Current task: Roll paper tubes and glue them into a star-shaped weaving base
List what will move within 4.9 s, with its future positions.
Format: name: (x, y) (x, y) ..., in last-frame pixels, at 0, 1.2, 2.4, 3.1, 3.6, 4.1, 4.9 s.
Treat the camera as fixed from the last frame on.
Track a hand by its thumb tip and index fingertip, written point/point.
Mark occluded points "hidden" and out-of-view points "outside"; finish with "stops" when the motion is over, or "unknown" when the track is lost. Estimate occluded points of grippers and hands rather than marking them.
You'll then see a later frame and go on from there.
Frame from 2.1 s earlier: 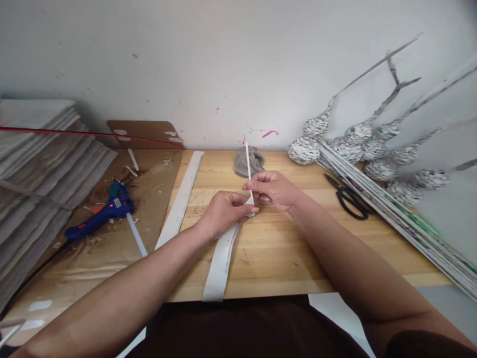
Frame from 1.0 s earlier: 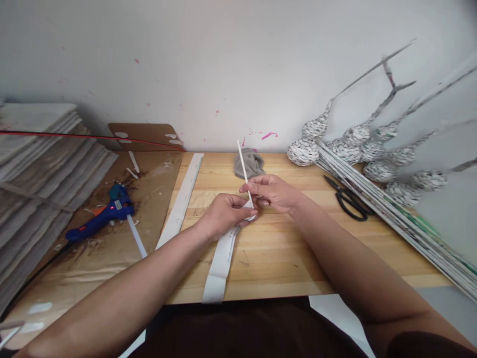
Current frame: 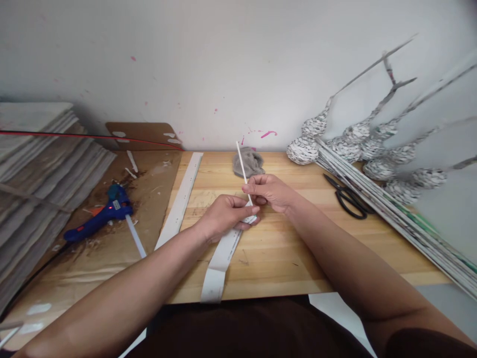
right hand: (241, 187)/(254, 191) (246, 183)/(245, 192) (244, 187)/(243, 193) (245, 186)/(251, 191) (245, 184)/(244, 190) (247, 182)/(254, 188) (246, 183)/(245, 189)

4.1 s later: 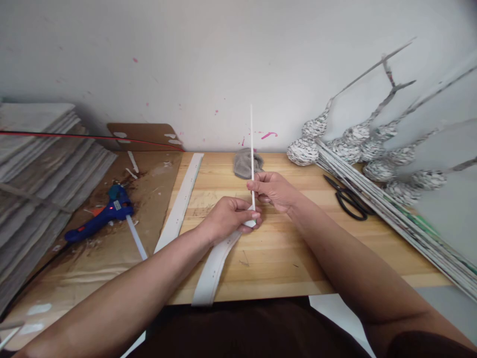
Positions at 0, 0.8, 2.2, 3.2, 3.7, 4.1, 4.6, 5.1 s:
white paper strip with rolled tube end: (253, 206) (252, 205) (247, 198) (251, 202) (243, 196) (239, 192) stops
left hand: (263, 213)/(261, 217) (263, 213)/(260, 218) (257, 204)/(256, 207) (262, 211)/(260, 213) (256, 202)/(251, 198) (249, 197)/(240, 179) (244, 185)/(244, 184) (241, 185)/(243, 181)
right hand: (247, 183)/(255, 188) (247, 184)/(246, 190) (252, 170)/(250, 179) (246, 186)/(247, 191) (241, 193)/(245, 190) (238, 191)/(243, 194) (241, 189)/(246, 193) (237, 188)/(238, 191)

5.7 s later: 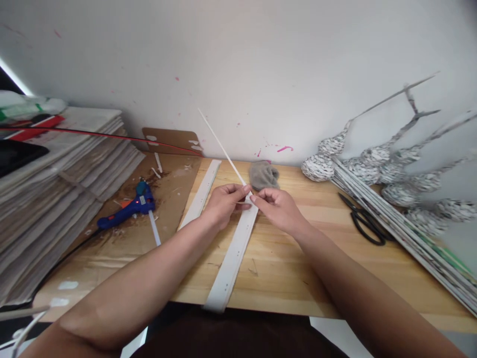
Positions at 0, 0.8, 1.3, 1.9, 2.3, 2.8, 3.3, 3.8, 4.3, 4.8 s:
white paper strip with rolled tube end: (250, 199) (250, 197) (247, 195) (246, 197) (246, 196) (247, 195) (247, 197) (250, 195) (259, 200) (260, 202)
left hand: (255, 187)/(250, 193) (256, 190)/(252, 193) (251, 187)/(251, 191) (249, 184)/(247, 193) (250, 182)/(247, 191) (250, 182)/(246, 189) (252, 188)/(249, 193) (254, 195)/(250, 201) (252, 206)/(253, 210) (252, 207)/(252, 211)
right hand: (251, 197)/(254, 204) (253, 196)/(251, 191) (254, 197)/(248, 188) (253, 201)/(243, 190) (253, 200)/(245, 190) (252, 197)/(251, 199) (249, 198)/(250, 200) (256, 196)/(257, 193) (260, 205)/(256, 200) (262, 207)/(259, 203)

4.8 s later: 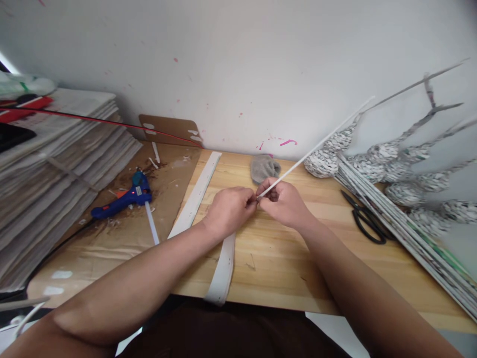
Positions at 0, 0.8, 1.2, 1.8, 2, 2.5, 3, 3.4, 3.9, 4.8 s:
white paper strip with rolled tube end: (260, 197) (263, 195) (264, 196) (263, 198) (264, 198) (263, 199) (253, 194) (248, 194) (250, 195) (262, 204)
left hand: (252, 201)/(252, 206) (262, 200)/(260, 205) (264, 202)/(261, 207) (267, 202)/(264, 203) (269, 205)/(266, 204) (270, 208)/(267, 208) (259, 188)/(253, 188) (257, 187)/(248, 188) (256, 187)/(249, 190) (274, 213)/(272, 212)
right hand: (262, 202)/(259, 197) (260, 193)/(264, 194) (260, 189)/(268, 192) (261, 188)/(261, 194) (263, 192)/(265, 197) (258, 197)/(265, 197) (256, 193)/(256, 196) (249, 198)/(255, 205) (258, 198)/(258, 198) (260, 196)/(258, 201)

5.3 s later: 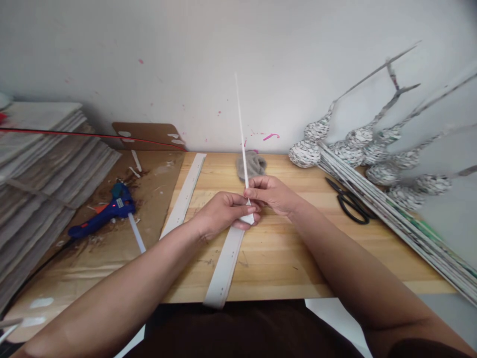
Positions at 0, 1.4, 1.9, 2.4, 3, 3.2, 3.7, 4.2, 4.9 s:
right hand: (244, 192)/(250, 197) (241, 193)/(250, 195) (258, 173)/(258, 177) (246, 185)/(236, 192) (245, 194)/(247, 199) (245, 193)/(251, 198) (247, 196)/(247, 199) (245, 198)/(254, 196) (248, 196)/(256, 196)

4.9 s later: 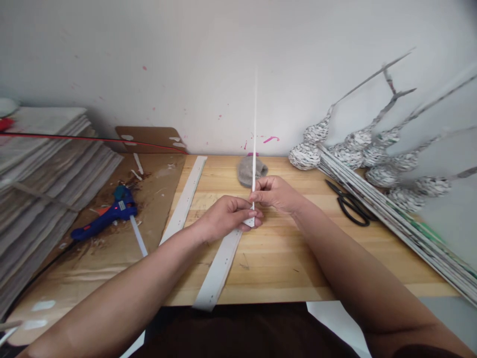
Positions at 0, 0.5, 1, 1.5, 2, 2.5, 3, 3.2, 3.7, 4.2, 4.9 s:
white paper strip with rolled tube end: (253, 205) (253, 205) (253, 205) (252, 204) (255, 202) (255, 200) (256, 195) (257, 191) (259, 188) (261, 185) (261, 182)

